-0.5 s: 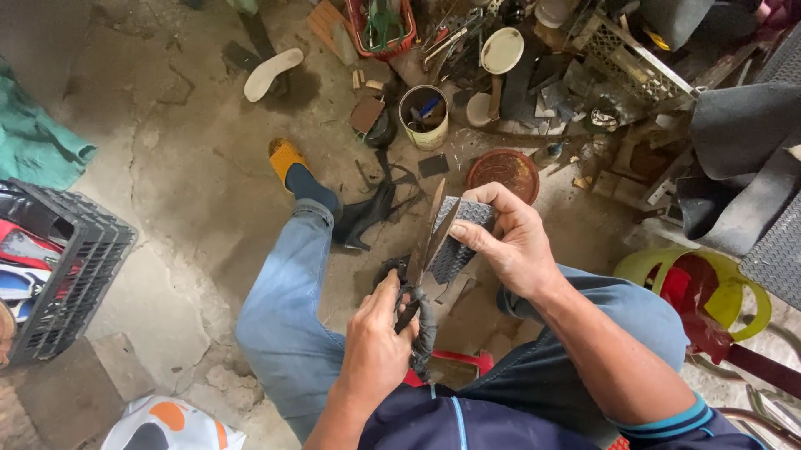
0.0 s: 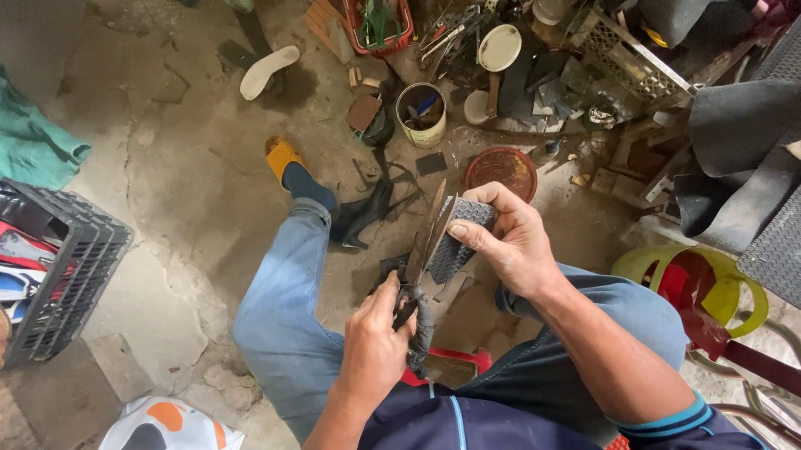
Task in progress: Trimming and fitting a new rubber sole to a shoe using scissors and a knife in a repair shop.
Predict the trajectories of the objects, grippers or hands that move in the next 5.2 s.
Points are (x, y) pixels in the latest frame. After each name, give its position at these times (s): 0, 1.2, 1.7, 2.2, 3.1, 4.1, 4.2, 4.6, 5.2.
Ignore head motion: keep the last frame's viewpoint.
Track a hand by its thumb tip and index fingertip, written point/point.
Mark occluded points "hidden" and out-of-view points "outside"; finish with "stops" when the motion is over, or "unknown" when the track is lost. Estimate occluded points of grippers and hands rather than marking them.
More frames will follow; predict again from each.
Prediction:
large scissors with cloth-wrapped handles: (417, 273) (332, 245) (364, 242) (387, 262) (410, 273) (409, 278) stops
grey rubber sole piece: (459, 238) (406, 228) (417, 222) (475, 182) (474, 200) (477, 200) (476, 201) (475, 203) (467, 214)
left hand: (411, 315)/(396, 272) (389, 266)/(376, 245) (394, 270)/(375, 247) (388, 313)/(390, 265) (410, 319)/(385, 269) (404, 319)/(387, 274) (403, 319)/(387, 275) (405, 317)/(392, 280) (406, 319)/(389, 282)
right hand: (457, 228)/(461, 212) (423, 267)/(406, 256) (429, 250)/(415, 230) (455, 213)/(452, 197) (452, 224)/(448, 221) (446, 229)/(444, 226) (446, 229)/(443, 224) (444, 231)/(442, 223) (436, 242)/(435, 234)

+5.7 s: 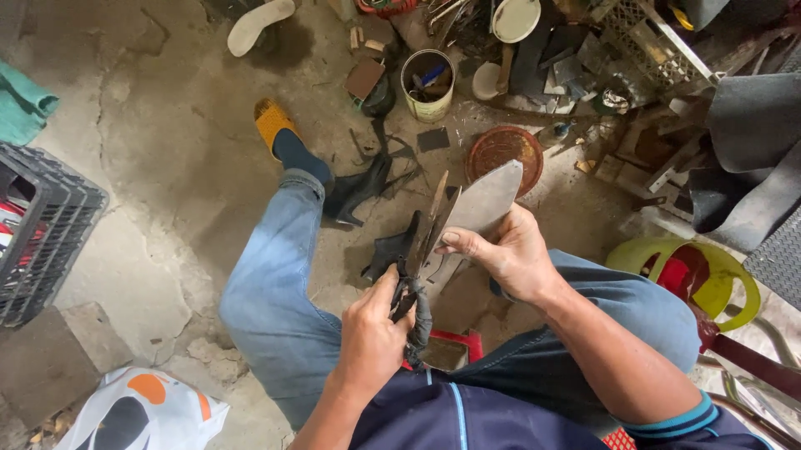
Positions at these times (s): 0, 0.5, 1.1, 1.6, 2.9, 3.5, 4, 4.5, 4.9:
large scissors with cloth-wrapped handles: (416, 269) (410, 243) (489, 190) (487, 183) stops
grey rubber sole piece: (479, 210) (526, 170) (651, 141) (608, 154) (551, 182) (528, 150) (528, 165) (500, 163) (455, 156)
black high-heeled ankle boot: (390, 250) (390, 250) (390, 250) (391, 245) (390, 285) (387, 272) (241, 347) (350, 200) (334, 166)
black high-heeled ankle boot: (355, 190) (355, 190) (355, 190) (355, 190) (403, 243) (407, 209) (297, 195) (372, 160) (362, 151)
left hand: (413, 304)/(397, 265) (420, 279)/(414, 255) (482, 214)/(477, 198) (435, 241)/(401, 215) (406, 260)/(381, 254) (398, 254)/(375, 242) (275, 279)/(253, 249) (362, 178)/(342, 187) (344, 162)/(341, 170)
right hand: (447, 236)/(444, 234) (488, 195)/(502, 184) (601, 153)/(589, 150) (589, 158)/(591, 146) (569, 123)/(534, 173) (574, 112)/(551, 130) (555, 124)/(562, 126) (515, 127)/(507, 136) (467, 130)/(466, 148)

